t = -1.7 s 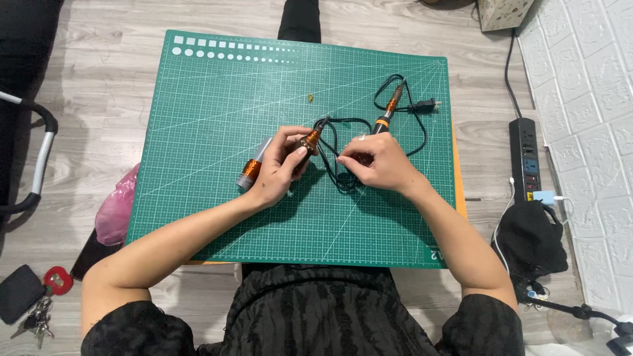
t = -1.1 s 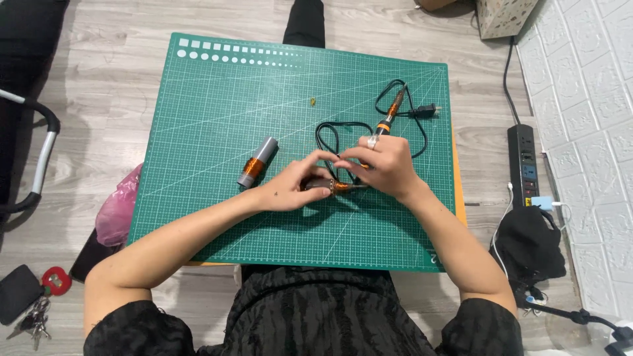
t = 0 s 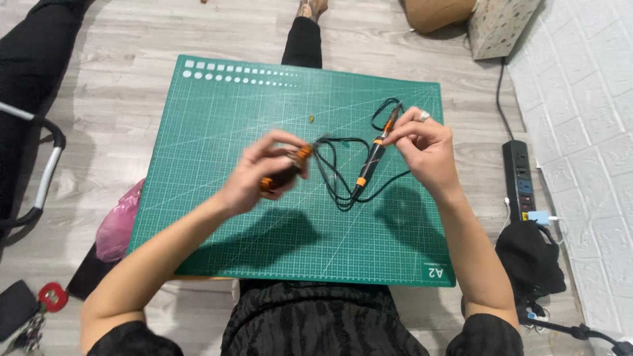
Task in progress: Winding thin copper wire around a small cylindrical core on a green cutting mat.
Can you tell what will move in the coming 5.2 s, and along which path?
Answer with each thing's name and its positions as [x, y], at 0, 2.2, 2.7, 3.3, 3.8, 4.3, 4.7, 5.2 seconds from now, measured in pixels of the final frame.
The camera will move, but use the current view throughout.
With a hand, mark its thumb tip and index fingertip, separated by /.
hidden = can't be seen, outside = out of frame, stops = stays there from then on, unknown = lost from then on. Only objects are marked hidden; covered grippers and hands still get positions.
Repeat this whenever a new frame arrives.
black and orange screwdriver wound with copper wire: [290, 168] outside outside [211, 114] [304, 185] [310, 191] [309, 198] [304, 177]
left hand: [288, 157]/[304, 142] outside outside [211, 106]/[218, 92] [303, 188]/[319, 177] [310, 198]/[325, 184] [312, 201]/[328, 188] [306, 181]/[318, 165]

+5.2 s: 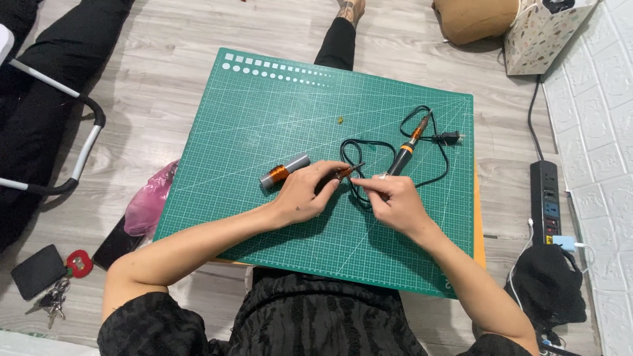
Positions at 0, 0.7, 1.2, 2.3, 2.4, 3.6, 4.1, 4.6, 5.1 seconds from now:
black and orange screwdriver wound with copper wire: [333, 177] [340, 200] [333, 178] [341, 195] [340, 188] [336, 197] [340, 204] [339, 189] [343, 210]
left hand: [335, 181]/[349, 166] [342, 206]/[356, 183] [336, 184]/[349, 169] [342, 199]/[357, 189] [340, 193]/[356, 180] [340, 201]/[356, 191] [342, 207]/[358, 197] [341, 194]/[356, 182] [343, 214]/[360, 202]
right hand: [367, 186]/[353, 185] [366, 187]/[368, 191] [373, 183]/[361, 180] [367, 194]/[369, 194] [365, 190]/[365, 192] [368, 195]/[363, 197] [366, 185]/[361, 180] [365, 195]/[368, 197] [368, 185]/[364, 177]

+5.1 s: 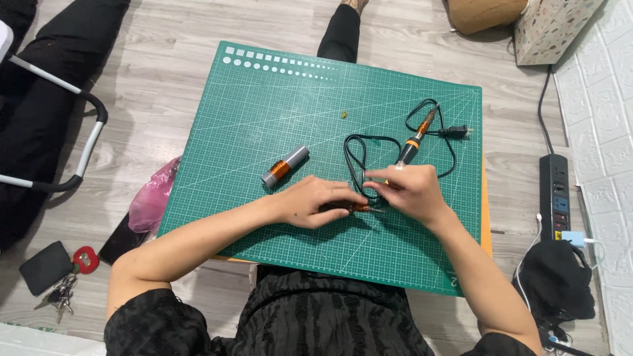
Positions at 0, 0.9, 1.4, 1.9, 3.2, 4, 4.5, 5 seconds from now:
black and orange screwdriver wound with copper wire: [345, 206] [338, 185] [342, 197] [340, 189] [345, 201] [340, 188] [342, 197] [344, 201]
left hand: [345, 210]/[363, 198] [342, 191]/[356, 180] [344, 200]/[360, 187] [341, 194]/[358, 184] [345, 210]/[358, 184] [344, 194]/[358, 185] [346, 203]/[360, 191] [346, 205]/[361, 197]
right hand: [371, 180]/[367, 172] [379, 179]/[363, 179] [377, 194]/[364, 193] [372, 181]/[363, 178] [372, 189]/[368, 189] [372, 182]/[366, 180] [367, 192]/[370, 193] [371, 186]/[366, 186]

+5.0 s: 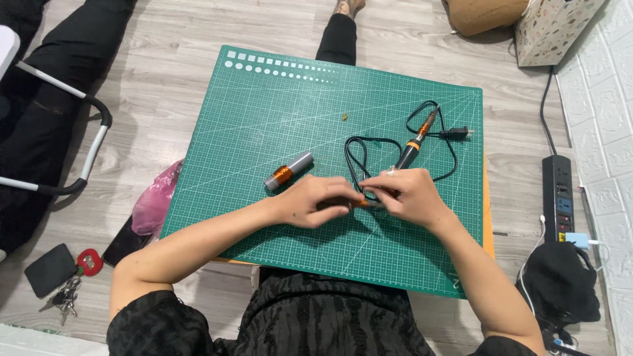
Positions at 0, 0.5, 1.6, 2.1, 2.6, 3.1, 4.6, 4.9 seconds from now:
black and orange screwdriver wound with copper wire: [344, 203] [343, 187] [343, 204] [339, 184] [341, 190] [344, 202] [342, 188] [342, 186]
left hand: [346, 206]/[361, 199] [346, 194]/[357, 182] [346, 209]/[361, 197] [344, 191]/[359, 178] [344, 198]/[357, 177] [343, 209]/[360, 181] [345, 194]/[358, 181] [344, 193]/[357, 181]
right hand: [371, 187]/[366, 187] [366, 192]/[368, 194] [371, 181]/[372, 183] [367, 189]/[370, 193] [363, 199]/[366, 200] [370, 186]/[369, 188] [370, 195]/[366, 193] [372, 187]/[375, 194]

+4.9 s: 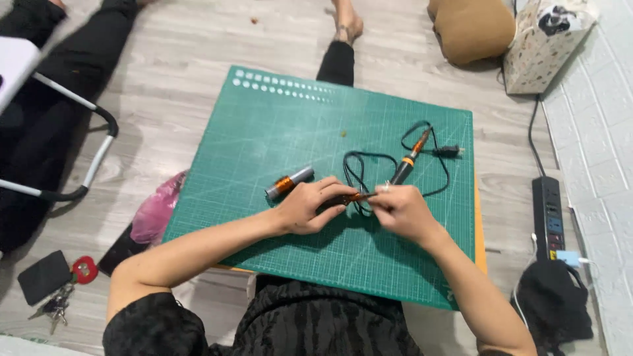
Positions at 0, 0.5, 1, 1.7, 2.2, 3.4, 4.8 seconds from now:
black and orange screwdriver wound with copper wire: [341, 199] [346, 215] [343, 200] [346, 212] [335, 184] [338, 197] [348, 214]
left hand: [343, 205]/[356, 194] [345, 223]/[360, 204] [346, 204]/[358, 192] [347, 222]/[358, 193] [339, 193]/[350, 177] [345, 204]/[356, 189] [349, 225]/[361, 199]
right hand: [370, 200]/[372, 206] [371, 195]/[371, 195] [370, 207]/[368, 205] [368, 204]/[373, 204] [370, 194]/[367, 195] [383, 188]/[367, 187] [371, 194]/[373, 194]

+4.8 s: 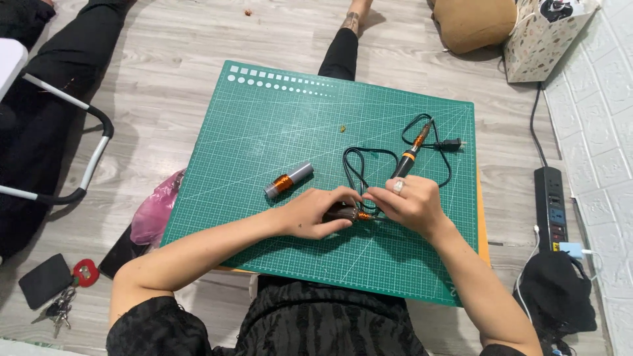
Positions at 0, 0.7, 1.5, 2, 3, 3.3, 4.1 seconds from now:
black and orange screwdriver wound with copper wire: [347, 213] [333, 182] [343, 210] [340, 194] [332, 182] [324, 176] [318, 168]
left hand: [348, 223]/[360, 197] [339, 191]/[347, 175] [346, 219]/[359, 204] [343, 200]/[351, 189] [337, 185]/[344, 171] [328, 178]/[335, 163] [321, 169]/[325, 153]
right hand: [370, 192]/[371, 192] [365, 190]/[358, 190] [365, 199]/[374, 200] [365, 196]/[372, 198] [374, 198]/[364, 189] [373, 195]/[368, 184] [381, 203]/[375, 188]

